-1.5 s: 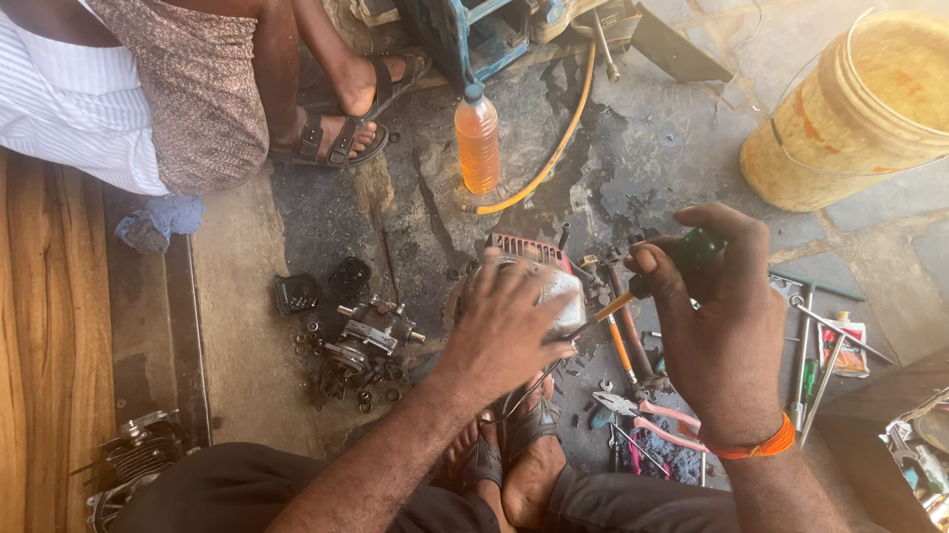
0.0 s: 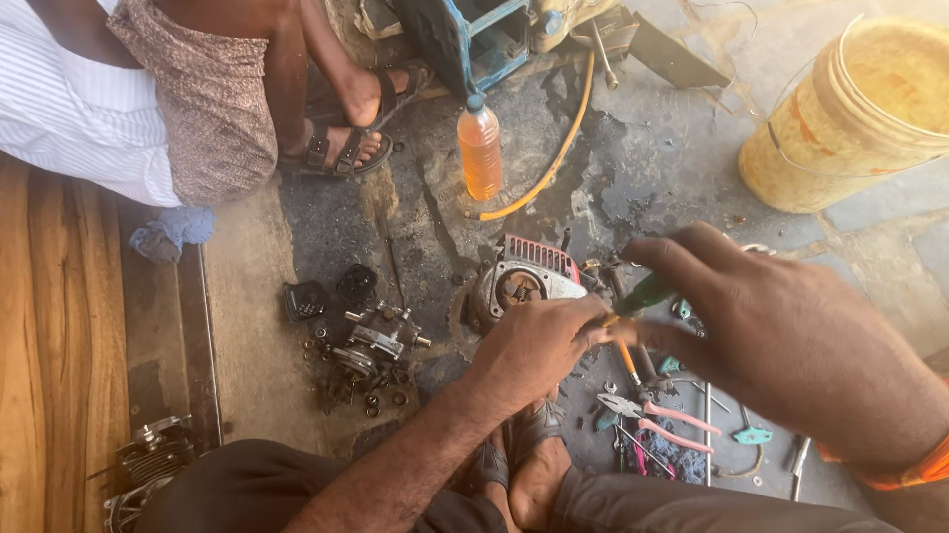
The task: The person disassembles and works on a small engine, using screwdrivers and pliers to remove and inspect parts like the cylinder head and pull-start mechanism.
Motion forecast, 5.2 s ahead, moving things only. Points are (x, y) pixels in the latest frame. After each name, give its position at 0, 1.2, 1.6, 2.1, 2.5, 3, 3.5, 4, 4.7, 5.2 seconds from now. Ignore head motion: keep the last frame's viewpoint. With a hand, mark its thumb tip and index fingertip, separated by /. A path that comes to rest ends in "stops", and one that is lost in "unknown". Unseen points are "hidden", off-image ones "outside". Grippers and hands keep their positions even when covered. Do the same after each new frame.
green-handled screwdriver with yellow shaft: (620, 311) (632, 317) (638, 315) (645, 313) (674, 327) (761, 383) hidden hidden hidden hidden
small engine with red cover: (531, 284) (531, 284) (531, 284) (542, 293) (548, 294) (544, 305) stops
left hand: (615, 331)/(607, 314) (621, 338)/(620, 319) (627, 340)/(620, 324) (573, 339)/(589, 324) (571, 350)/(582, 334) (571, 313)/(585, 304) (311, 315)/(321, 288) (274, 389)/(276, 378) (260, 292)/(254, 282) (516, 296)/(486, 203)
right hand: (630, 341)/(632, 262) (631, 337)/(615, 277) (650, 323)/(640, 282) (669, 323)/(648, 282) (672, 329)/(671, 292) (784, 363)/(780, 352) (712, 417)/(720, 422) (439, 475)/(446, 468) (546, 403)/(553, 401) (622, 348)/(614, 333)

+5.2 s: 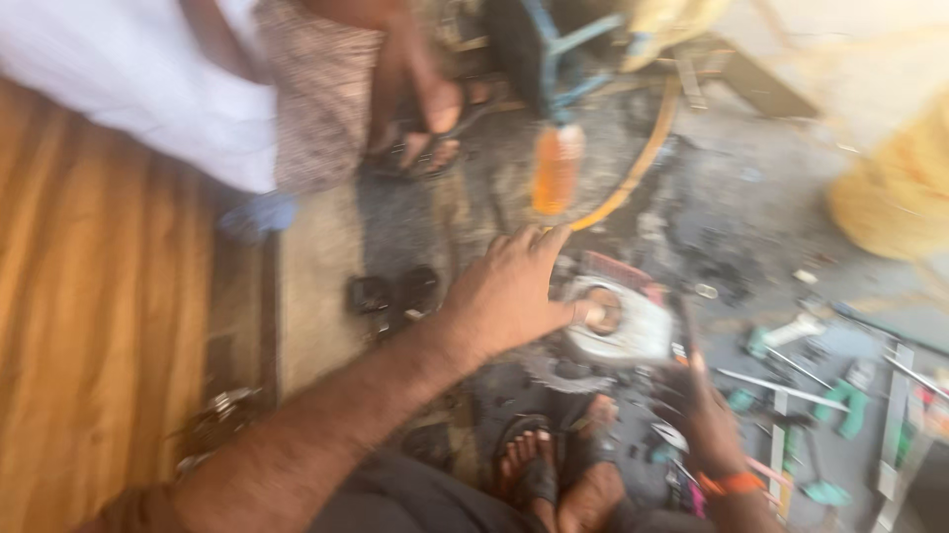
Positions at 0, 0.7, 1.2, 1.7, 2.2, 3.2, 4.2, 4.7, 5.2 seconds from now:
small engine with red cover: (618, 314) (600, 310) (628, 320) (620, 344) (618, 354) (594, 337) (583, 339) (565, 332) (562, 324)
left hand: (593, 317)/(562, 223) (598, 371)/(606, 274) (630, 351)/(597, 262) (616, 357)/(588, 289) (615, 370)/(598, 298) (580, 347)/(569, 293) (547, 354)/(559, 297) (530, 331)/(543, 285) (515, 324)/(525, 286)
right hand: (692, 374)/(679, 357) (657, 315)/(616, 312) (693, 316)/(664, 296) (705, 352)/(675, 321) (687, 372)/(666, 332) (665, 321)/(645, 307) (625, 393)/(631, 302) (601, 378)/(610, 294) (591, 374)/(609, 294)

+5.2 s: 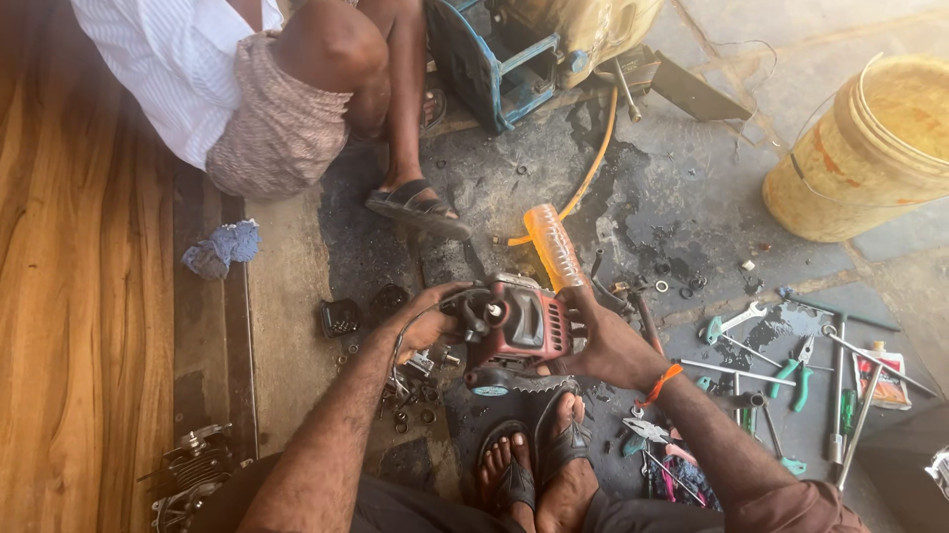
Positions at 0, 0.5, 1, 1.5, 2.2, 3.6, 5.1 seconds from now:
small engine with red cover: (516, 326) (510, 302) (505, 304) (519, 306) (522, 324) (498, 350) (509, 353)
left hand: (470, 327)/(479, 289) (494, 358)/(473, 299) (499, 370)/(461, 297) (511, 366)/(468, 305) (500, 378)/(480, 297) (519, 385)/(497, 313) (525, 388)/(502, 310)
right hand: (544, 375)/(560, 295) (529, 343)/(548, 270) (513, 327)/(554, 275) (550, 339)/(569, 278) (577, 308)/(539, 334) (550, 374)/(542, 349) (534, 394)/(589, 343)

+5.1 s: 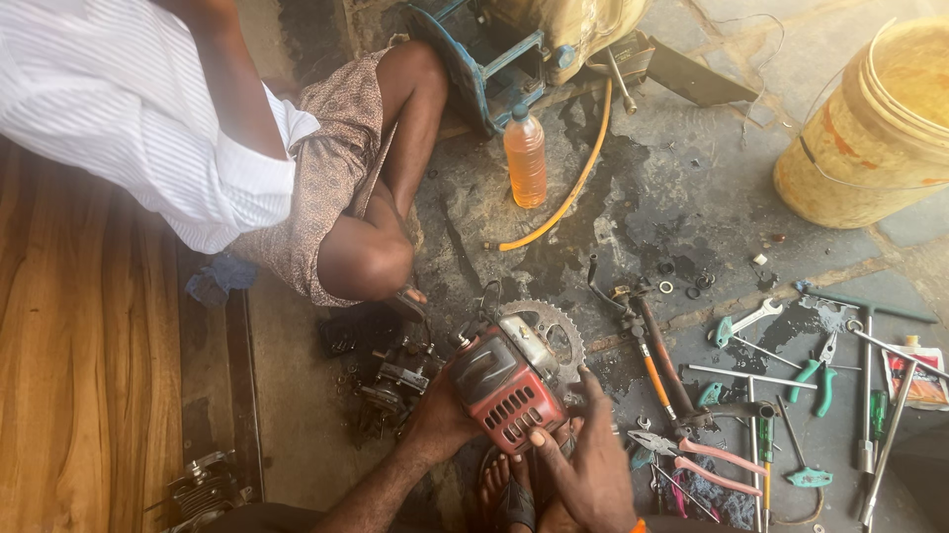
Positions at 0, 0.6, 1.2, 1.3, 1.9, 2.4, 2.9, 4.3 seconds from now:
small engine with red cover: (507, 385) (488, 359) (495, 361) (494, 361) (497, 361) (493, 363) (498, 360) (501, 360)
pink-handled pliers: (684, 452) (684, 452) (682, 446) (698, 446) (594, 419) stops
left hand: (522, 424)/(498, 341) (495, 375)/(487, 315) (496, 348)/(448, 274) (506, 363)/(473, 286) (518, 357)/(489, 294) (520, 356)/(491, 295) (517, 357)/(489, 298) (527, 353)/(493, 297)
right hand: (533, 429)/(591, 371) (588, 444)/(599, 410) (704, 484)/(684, 451) (710, 469)/(697, 442) (578, 452)/(602, 466) (575, 446)/(603, 456) (576, 434)/(596, 437) (578, 463)/(588, 424)

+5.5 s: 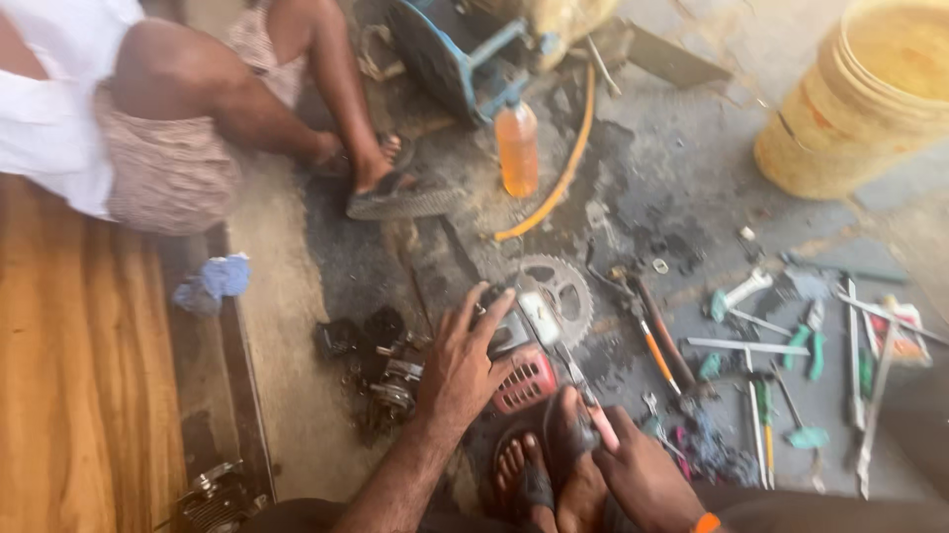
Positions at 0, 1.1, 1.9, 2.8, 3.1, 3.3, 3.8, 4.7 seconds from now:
green-handled screwdriver with yellow shaft: (768, 426) (768, 426) (768, 426) (768, 426) (785, 407) (797, 393) (833, 352) (634, 279)
small engine with red cover: (517, 351) (511, 342) (508, 338) (501, 334) (499, 344) stops
pink-handled pliers: (590, 404) (600, 390) (595, 386) (639, 433) (630, 440) stops
left hand: (536, 356)/(507, 292) (525, 341)/(494, 281) (521, 342)/(487, 278) (512, 335)/(460, 262) (513, 345)/(465, 271) (515, 341)/(463, 269) (520, 339)/(487, 273) (521, 339)/(486, 273)
right hand: (602, 454)/(607, 424) (614, 429)/(600, 390) (609, 424)/(627, 407) (631, 450)/(647, 437) (759, 424)/(784, 416) (742, 413)/(765, 411) (844, 335)/(837, 325) (667, 256)/(700, 219)

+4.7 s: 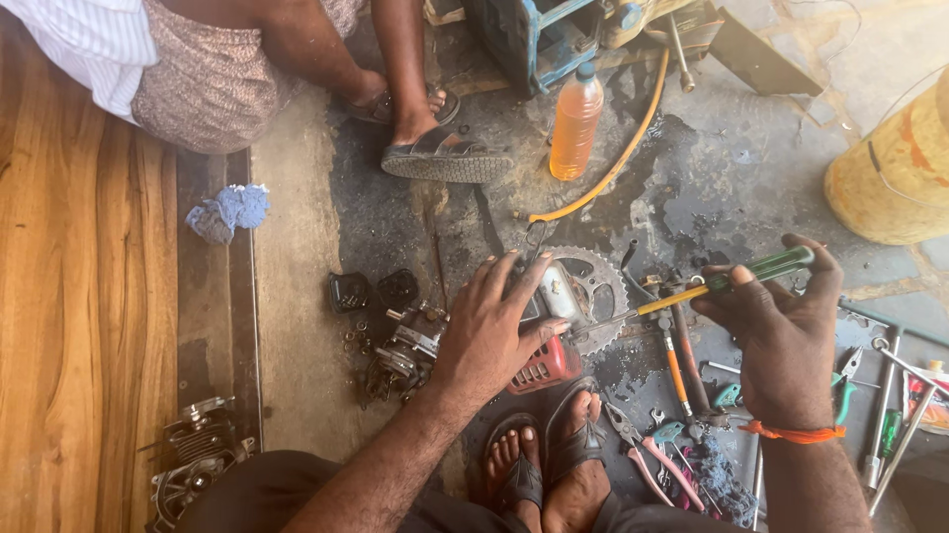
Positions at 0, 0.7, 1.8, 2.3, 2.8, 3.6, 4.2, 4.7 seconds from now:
right hand: (744, 273)/(789, 241) (749, 273)/(794, 239) (749, 273)/(795, 241) (745, 276)/(788, 250) (736, 275)/(784, 259) (783, 229)/(785, 231) (837, 255)/(796, 266) (796, 216)/(763, 252)

